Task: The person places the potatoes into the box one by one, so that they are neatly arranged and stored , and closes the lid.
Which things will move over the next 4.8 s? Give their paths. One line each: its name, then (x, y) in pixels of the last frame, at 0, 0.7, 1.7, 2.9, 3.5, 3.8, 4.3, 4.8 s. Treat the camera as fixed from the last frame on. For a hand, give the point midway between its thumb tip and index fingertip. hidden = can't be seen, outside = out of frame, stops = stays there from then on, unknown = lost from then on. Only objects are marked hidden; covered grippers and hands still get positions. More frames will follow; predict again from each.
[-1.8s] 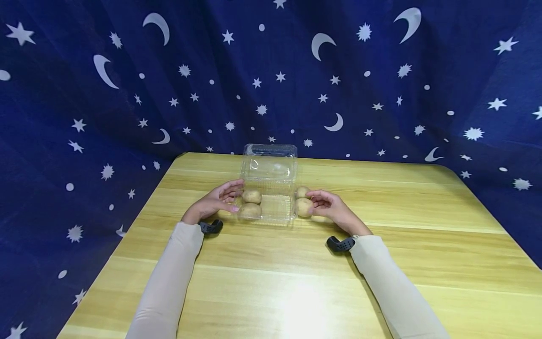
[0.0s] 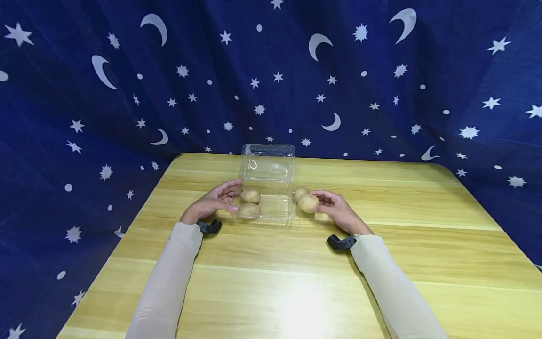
large yellow potato: (308, 203) (310, 200) (303, 197) (297, 197) (289, 198) (284, 198) (279, 200) (275, 203)
right hand: (317, 203) (321, 198) (313, 197) (307, 197) (298, 197) (293, 197) (287, 199) (283, 202)

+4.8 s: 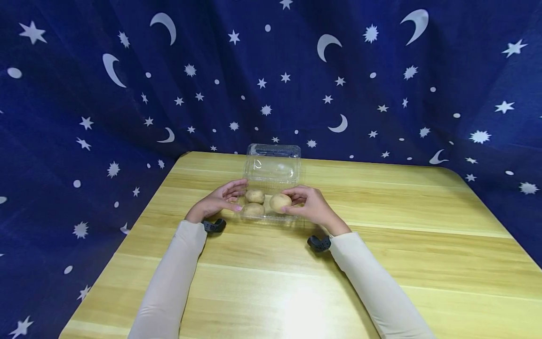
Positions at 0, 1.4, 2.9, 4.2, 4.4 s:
right hand: (288, 203) (282, 209) (282, 208) (293, 195) (296, 193)

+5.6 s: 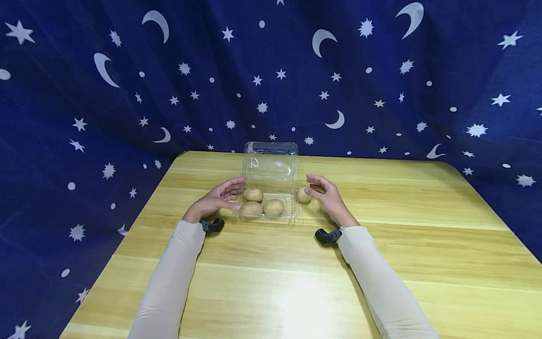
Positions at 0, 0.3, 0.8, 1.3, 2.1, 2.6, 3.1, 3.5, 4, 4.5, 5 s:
small round yellow potato: (304, 195) (304, 194) (305, 194) (305, 196) (310, 187) (306, 184) (298, 186) (294, 187) (289, 186) (283, 190) (279, 193)
right hand: (313, 184) (313, 189) (311, 192) (312, 194) (317, 186) (313, 184) (306, 185) (302, 186) (296, 185) (288, 190) (283, 192)

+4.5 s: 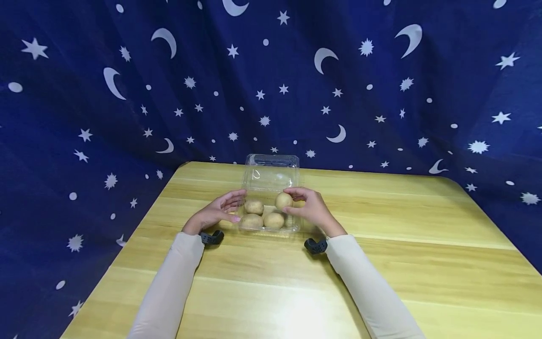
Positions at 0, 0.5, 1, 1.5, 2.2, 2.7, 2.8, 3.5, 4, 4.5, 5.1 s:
small round yellow potato: (284, 202) (280, 204) (279, 206) (283, 210) stops
right hand: (289, 201) (284, 204) (284, 205) (285, 210) (289, 207) (298, 194) (300, 193) (308, 193) (304, 196) stops

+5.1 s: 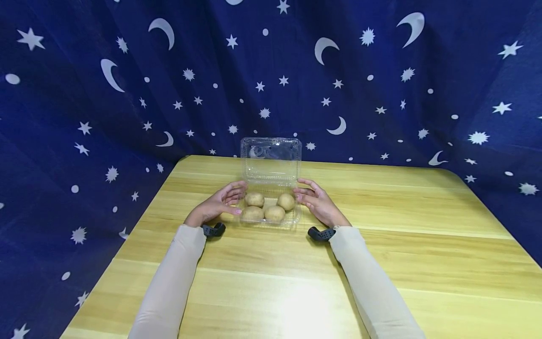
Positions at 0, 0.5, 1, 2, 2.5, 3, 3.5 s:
clear plastic box with hinged lid: (271, 187) (270, 189) (269, 193) (267, 201) stops
left hand: (248, 197) (245, 189) (246, 191) (242, 185) (246, 194) stops
right hand: (304, 189) (304, 189) (304, 189) (306, 194) (306, 193) (303, 201) (303, 199)

